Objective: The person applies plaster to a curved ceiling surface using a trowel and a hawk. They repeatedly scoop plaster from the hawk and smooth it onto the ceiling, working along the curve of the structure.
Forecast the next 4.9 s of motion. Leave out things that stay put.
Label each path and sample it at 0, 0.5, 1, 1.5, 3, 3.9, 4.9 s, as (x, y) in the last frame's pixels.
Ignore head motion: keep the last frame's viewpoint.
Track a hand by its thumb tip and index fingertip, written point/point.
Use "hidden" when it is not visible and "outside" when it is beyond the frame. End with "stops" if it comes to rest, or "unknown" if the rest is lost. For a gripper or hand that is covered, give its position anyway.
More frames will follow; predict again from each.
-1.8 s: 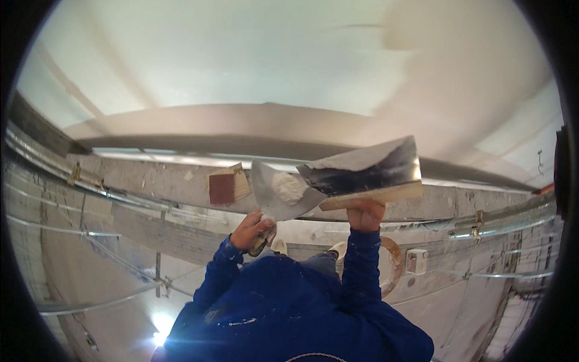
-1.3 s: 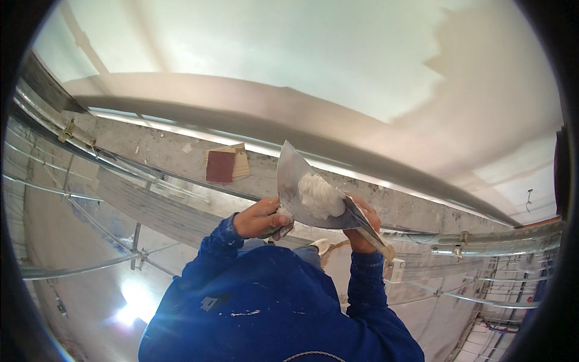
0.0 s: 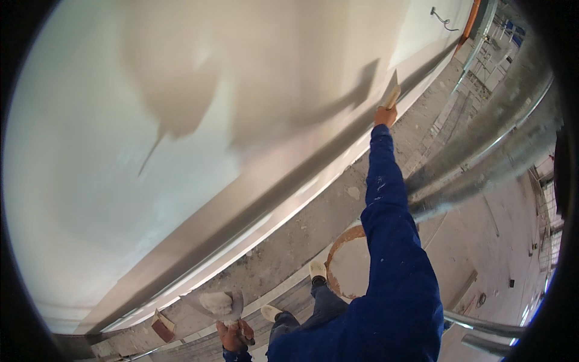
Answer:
triangular steel putty knife: (220, 306) (225, 289) (211, 305) (162, 338) (155, 359) (191, 328) (227, 309)
wide skimming trowel with wooden grip: (391, 92) (392, 77) (365, 93) (223, 179) outside (340, 201) (377, 87)
left hand: (231, 324)/(228, 313) (239, 305)/(244, 306) (219, 323)/(221, 313) (171, 353)/(172, 342) outside (197, 347)/(203, 339) (234, 323)/(238, 317)
right hand: (383, 107)/(391, 100) (386, 91)/(390, 82) (356, 109)/(361, 98) (225, 202)/(229, 180) outside (331, 218)/(342, 205) (370, 102)/(377, 91)

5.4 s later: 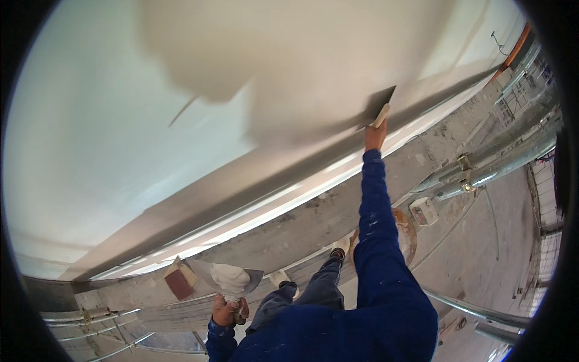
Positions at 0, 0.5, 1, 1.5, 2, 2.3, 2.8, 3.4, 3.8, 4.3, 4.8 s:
triangular steel putty knife: (230, 281) (173, 306) (198, 291) (203, 308) (170, 284) (202, 273) (267, 250) (281, 241) (286, 242) (286, 240) (251, 243)
wide skimming trowel with wooden grip: (383, 109) (264, 166) (261, 253) (246, 328) (244, 291) (225, 304) (321, 270) (441, 122) (446, 104) (448, 91) (416, 105)
left hand: (236, 305)/(239, 290) (181, 326)/(186, 312) (204, 316)/(209, 322) (207, 334)/(213, 331) (185, 309)/(181, 297) (203, 289)/(188, 278) (243, 260)/(256, 251) (290, 256)/(284, 252) (306, 254)/(296, 252) (304, 252)/(298, 253) (264, 257)/(259, 254)
right hand: (371, 127)/(387, 111) (256, 187)/(270, 167) (267, 280)/(266, 260) (240, 323)/(228, 316) (260, 304)/(250, 284) (240, 317)/(233, 296) (333, 289)/(326, 273) (436, 128)/(438, 128) (441, 110)/(444, 112) (442, 100)/(443, 97) (407, 118)/(412, 111)

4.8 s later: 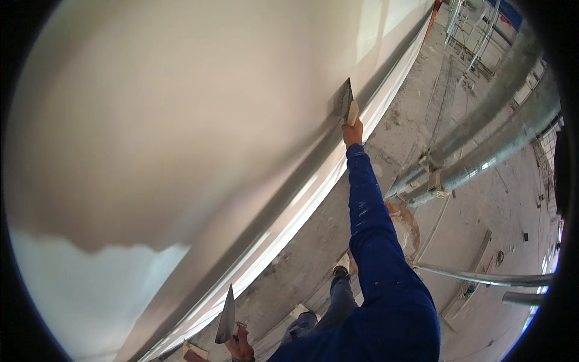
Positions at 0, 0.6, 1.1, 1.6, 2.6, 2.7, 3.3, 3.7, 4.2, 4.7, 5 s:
triangular steel putty knife: (227, 320) outside outside outside outside outside (244, 333) (247, 325) (223, 344) outside outside
wide skimming trowel with wooden grip: (349, 104) (242, 220) (216, 294) outside (292, 330) (312, 320) (381, 72) (376, 66) (343, 108) (279, 191) (233, 241)
left hand: (242, 329)/(240, 326) outside outside outside outside outside (261, 349)/(264, 341) (263, 340)/(273, 342) (233, 358)/(242, 361) outside outside
right hand: (345, 125)/(347, 113) (242, 237)/(247, 218) (223, 314)/(221, 301) outside (306, 332)/(288, 325) (315, 325)/(300, 315) (374, 89)/(379, 81) (370, 79)/(375, 69) (336, 128)/(341, 114) (274, 211)/(283, 190) (233, 259)/(237, 239)

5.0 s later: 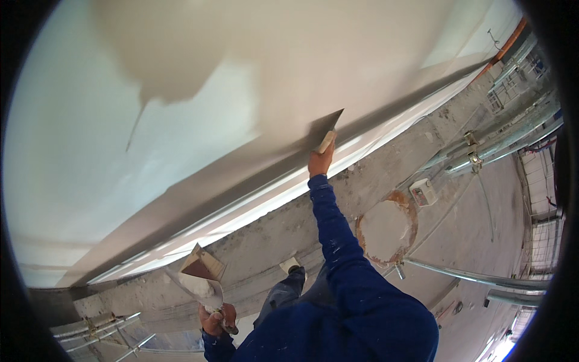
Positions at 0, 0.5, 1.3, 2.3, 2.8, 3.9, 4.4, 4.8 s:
triangular steel putty knife: (204, 291) (202, 294) (242, 289) (363, 195) (351, 198) (221, 280) (192, 303) (220, 291)
wide skimming trowel with wooden grip: (329, 134) (277, 188) (308, 307) (452, 89) (449, 74) (347, 103) (233, 182) (303, 241)
left hand: (215, 313)/(219, 296) (220, 322)/(221, 311) (255, 324)/(255, 319) (377, 216)/(363, 210) (367, 216)/(366, 222) (230, 304)/(231, 290) (203, 329)/(207, 312) (231, 318)/(234, 319)
right hand: (317, 152)/(335, 133) (271, 214)/(278, 196) (306, 311)/(288, 307) (444, 95)/(448, 95) (443, 82)/(448, 78) (335, 125)/(356, 104) (239, 206)/(238, 181) (310, 274)/(312, 245)

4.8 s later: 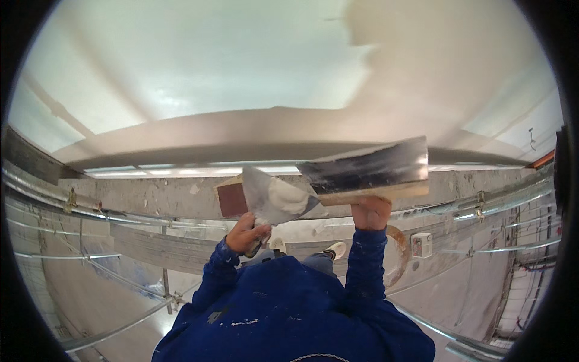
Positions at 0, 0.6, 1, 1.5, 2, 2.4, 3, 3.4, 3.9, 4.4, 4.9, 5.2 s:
triangular steel putty knife: (274, 198) (269, 194) (335, 186) (356, 188) (370, 189) (383, 185) (374, 181) (335, 179) (268, 172) (309, 174) (385, 175) (415, 160)
wide skimming trowel with wooden grip: (369, 174) (342, 205) (336, 217) (422, 203) (493, 155) (500, 143) (493, 135) (478, 120) (407, 88) (399, 160) (418, 195) (451, 167)
left hand: (269, 226)/(266, 231) (270, 226)/(272, 218) (315, 202)/(327, 183) (334, 192)/(354, 184) (367, 203)/(368, 190) (390, 197)/(380, 192) (380, 193)/(370, 186) (334, 192)/(332, 191) (274, 184)/(272, 184) (295, 194)/(300, 205) (376, 190)/(371, 200) (413, 173)/(410, 174)
right hand: (361, 204)/(375, 178) (347, 226)/(345, 207) (352, 226)/(339, 215) (427, 213)/(424, 207) (490, 157)/(489, 158) (495, 146)/(496, 148) (486, 138)/(490, 136) (468, 127)/(478, 123) (390, 101)/(418, 92) (394, 185)/(406, 167) (409, 199)/(412, 181) (448, 176)/(451, 164)

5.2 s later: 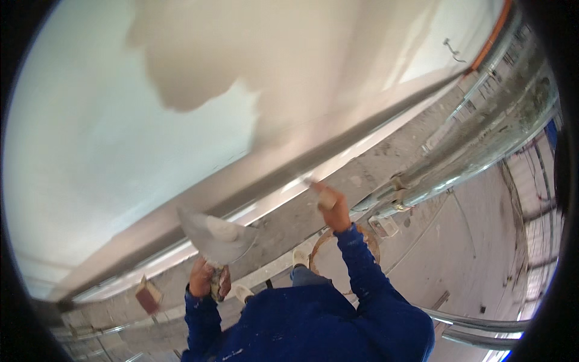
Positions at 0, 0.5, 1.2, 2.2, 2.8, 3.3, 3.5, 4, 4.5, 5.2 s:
triangular steel putty knife: (218, 240) (243, 239) (226, 246) (137, 298) (143, 306) (176, 295) (187, 280) (224, 267) (235, 249) (192, 280)
wide skimming trowel with wooden grip: (317, 190) (414, 83) (387, 93) (159, 192) (164, 295) (230, 292) (307, 207) (411, 97) (413, 72) (332, 82)
left hand: (206, 268)/(224, 255) (238, 261)/(250, 257) (216, 266)/(230, 265) (134, 315)/(146, 306) (145, 324)/(157, 325) (170, 318)/(184, 317) (180, 299)/(197, 293) (223, 289)/(234, 281) (236, 270)/(250, 277) (185, 302)/(198, 296)
right hand: (316, 204)/(313, 187) (407, 94)/(416, 86) (379, 106)/(387, 95) (162, 215)/(164, 194) (178, 316)/(164, 297) (241, 296)/(223, 284) (308, 232)/(312, 214) (400, 107)/(410, 103) (406, 85)/(413, 76) (319, 107)/(336, 86)

